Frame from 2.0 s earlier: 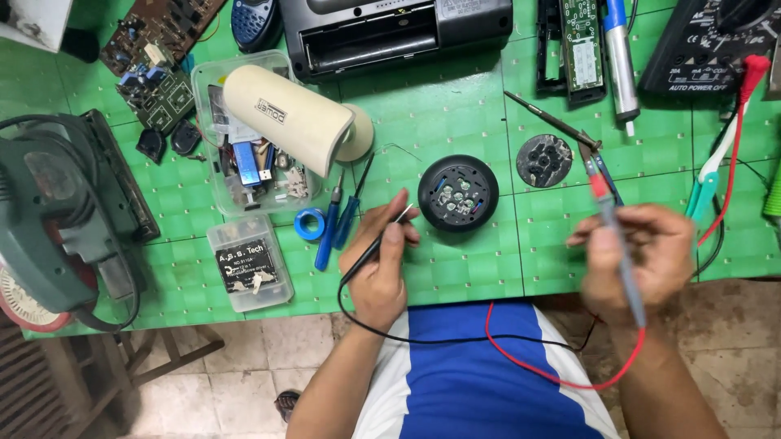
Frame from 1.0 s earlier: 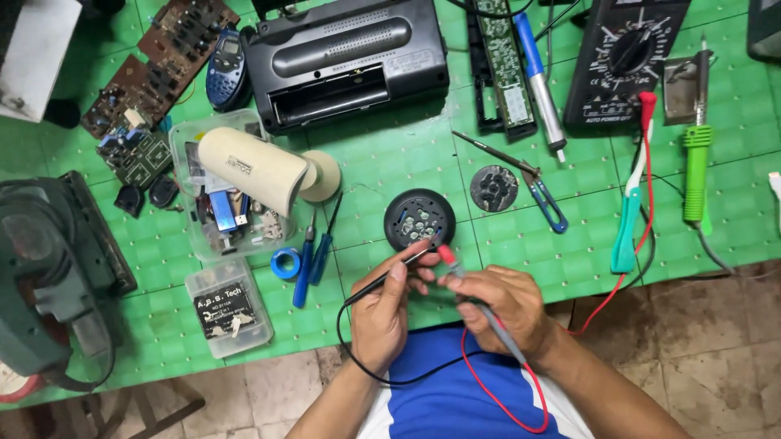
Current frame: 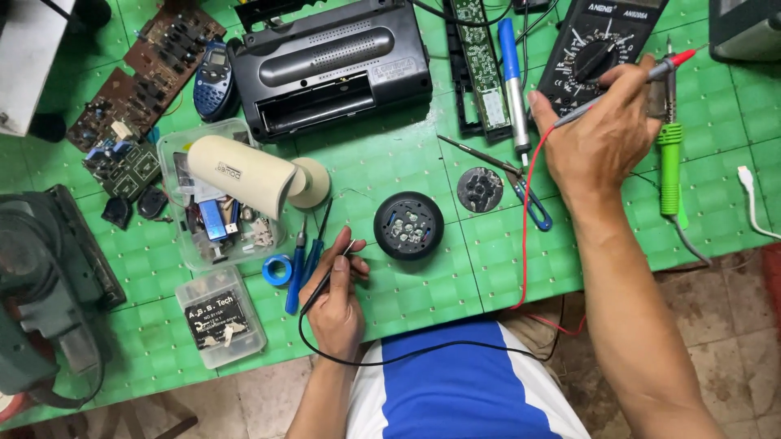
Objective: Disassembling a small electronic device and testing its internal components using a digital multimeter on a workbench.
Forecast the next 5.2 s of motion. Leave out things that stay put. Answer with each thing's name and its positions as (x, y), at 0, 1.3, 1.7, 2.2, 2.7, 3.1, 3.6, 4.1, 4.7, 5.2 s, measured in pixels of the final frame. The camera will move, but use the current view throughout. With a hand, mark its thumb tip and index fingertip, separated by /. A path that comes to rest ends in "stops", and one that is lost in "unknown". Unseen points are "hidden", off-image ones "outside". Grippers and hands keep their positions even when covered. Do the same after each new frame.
red and grey test probe: (620, 88) (456, 283) (452, 279) (461, 282) (507, 243) (506, 219) (495, 207) (494, 205) (489, 205) (477, 209)
black test probe: (325, 280) (369, 257) (368, 258) (363, 261) (340, 252) (349, 253) (347, 244) (342, 236) (348, 224) (355, 228)
left hand: (341, 259)/(346, 233) (398, 240)/(405, 221) (396, 238)/(404, 219) (389, 243)/(388, 218) (366, 236)/(352, 229) (373, 232)/(359, 230) (373, 234)/(357, 222) (360, 224)/(362, 220) (378, 215)/(373, 215) (386, 217)/(379, 216)
right hand: (532, 96)/(641, 57) (437, 287)/(438, 264) (437, 280)/(439, 258) (444, 284)/(452, 262) (483, 237)/(485, 211) (475, 215)/(466, 209) (457, 206)/(450, 204) (455, 204)/(449, 203) (446, 202)/(443, 203) (434, 207)/(431, 206)

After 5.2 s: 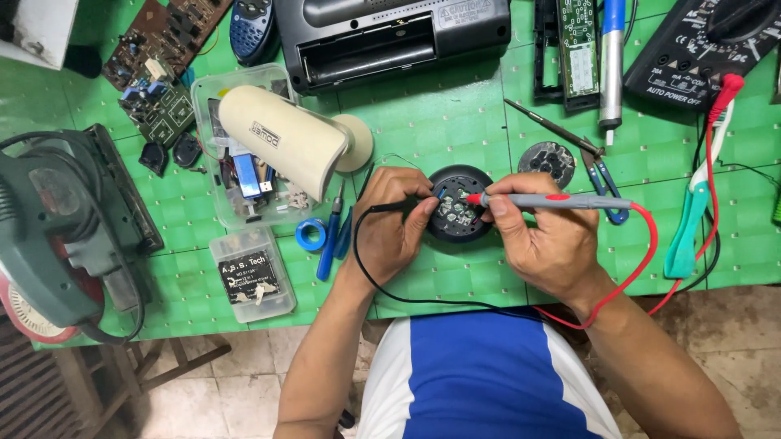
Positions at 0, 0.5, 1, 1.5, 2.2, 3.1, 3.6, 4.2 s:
red and grey test probe: (547, 200) (534, 198) (524, 195) (512, 194) (486, 197) (499, 193) (503, 206) (558, 190)
black test probe: (399, 206) (412, 199) (428, 194) stops
right hand: (494, 192)/(489, 190) (487, 193)/(486, 192) (479, 193)/(482, 191) (469, 196)/(475, 196) (456, 198)/(460, 195) (459, 196)/(463, 198) (460, 201)/(463, 196) (509, 183)/(507, 184)

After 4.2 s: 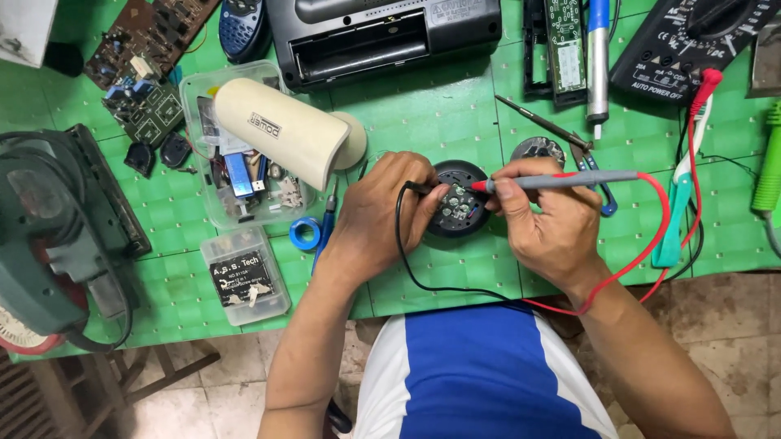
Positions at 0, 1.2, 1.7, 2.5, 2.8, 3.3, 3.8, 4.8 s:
red and grey test probe: (552, 180) (540, 197) (537, 201) (535, 202) (535, 199) (535, 200) (535, 202) (549, 201)
left hand: (443, 186)/(425, 189) (443, 187)/(428, 190) (444, 187)/(427, 190) (442, 189)/(428, 188) (443, 186)/(435, 185) (454, 185)/(443, 181) stops
right hand: (504, 175)/(501, 177) (497, 186)/(492, 184) (492, 188)/(489, 187) (488, 187)/(486, 185) (493, 186)/(486, 185) (490, 186)/(486, 184) (490, 189)/(486, 185) (504, 189)/(496, 188)

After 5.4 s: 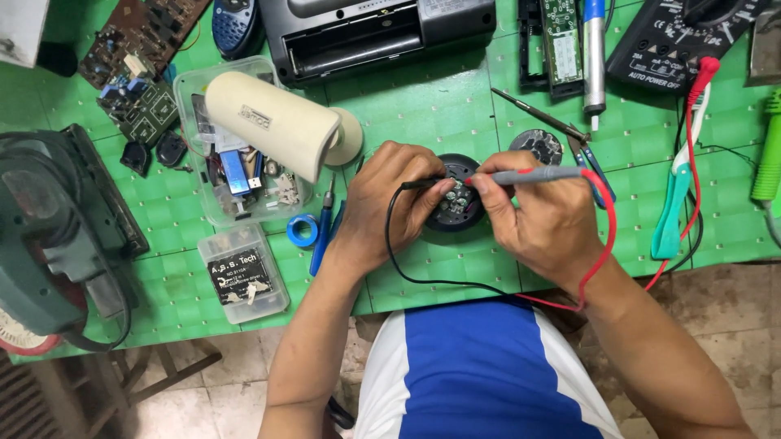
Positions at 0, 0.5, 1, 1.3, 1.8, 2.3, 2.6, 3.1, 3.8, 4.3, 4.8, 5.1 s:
red and grey test probe: (522, 177) (514, 164) (509, 165) (510, 166) (512, 165) (512, 167) (509, 166) (508, 166) (507, 166) (511, 167) (513, 174) (517, 172)
black test probe: (422, 183) (423, 183) (423, 183) (423, 182) (399, 183) (402, 184) (409, 185) (419, 188) stops
left hand: (453, 180)/(441, 176) (448, 183)/(442, 174) (449, 180)/(443, 174) (448, 181)/(444, 175) (430, 184)/(425, 180) (433, 184)/(423, 182) (436, 184)/(426, 182) stops

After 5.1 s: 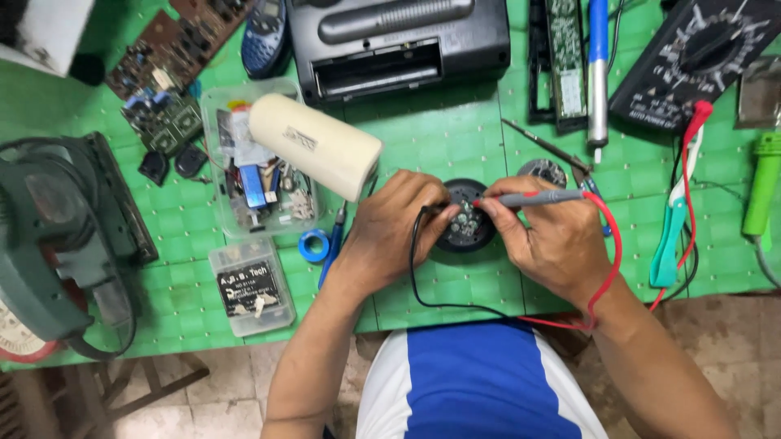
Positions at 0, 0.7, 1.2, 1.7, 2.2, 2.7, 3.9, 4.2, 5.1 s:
red and grey test probe: (528, 199) (543, 206) (549, 207) (562, 193) (554, 212) (531, 217) (514, 209) stops
right hand: (485, 199)/(490, 199) (497, 200)/(494, 199) (499, 200)/(497, 196) (516, 191)/(509, 192) (508, 206)/(505, 206) (489, 212)/(489, 212) (477, 210)/(478, 207) stops

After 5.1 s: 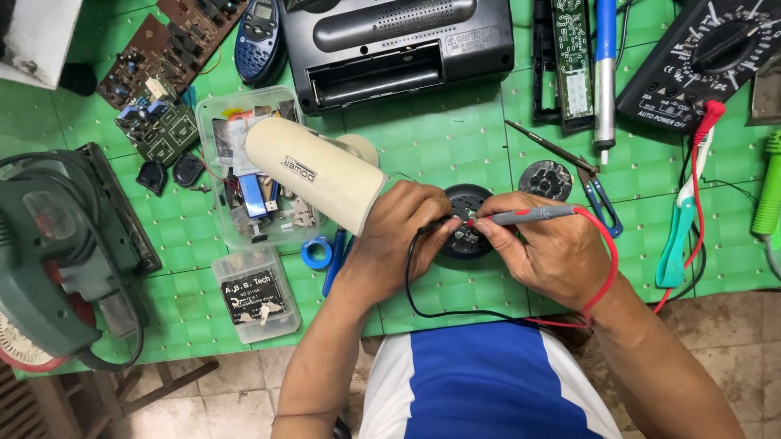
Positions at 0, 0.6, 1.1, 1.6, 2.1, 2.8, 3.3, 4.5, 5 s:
red and grey test probe: (520, 216) (518, 217) (545, 217) (562, 215) (555, 215) (550, 214) (550, 215) (521, 212) (536, 208)
black test probe: (433, 226) (438, 237) (427, 232) (433, 222) (444, 212) stops
left hand: (459, 222)/(452, 216) (460, 230)/(454, 219) (456, 228)/(449, 222) (463, 217)/(456, 211) (473, 212)/(462, 206) stops
right hand: (482, 219)/(483, 216) (479, 220)/(479, 216) (504, 219)/(502, 216) (514, 210)/(512, 209) (508, 211)/(508, 209) (505, 211)/(506, 211) (505, 210)/(507, 210) (489, 209)/(492, 211) (497, 209)/(502, 214)

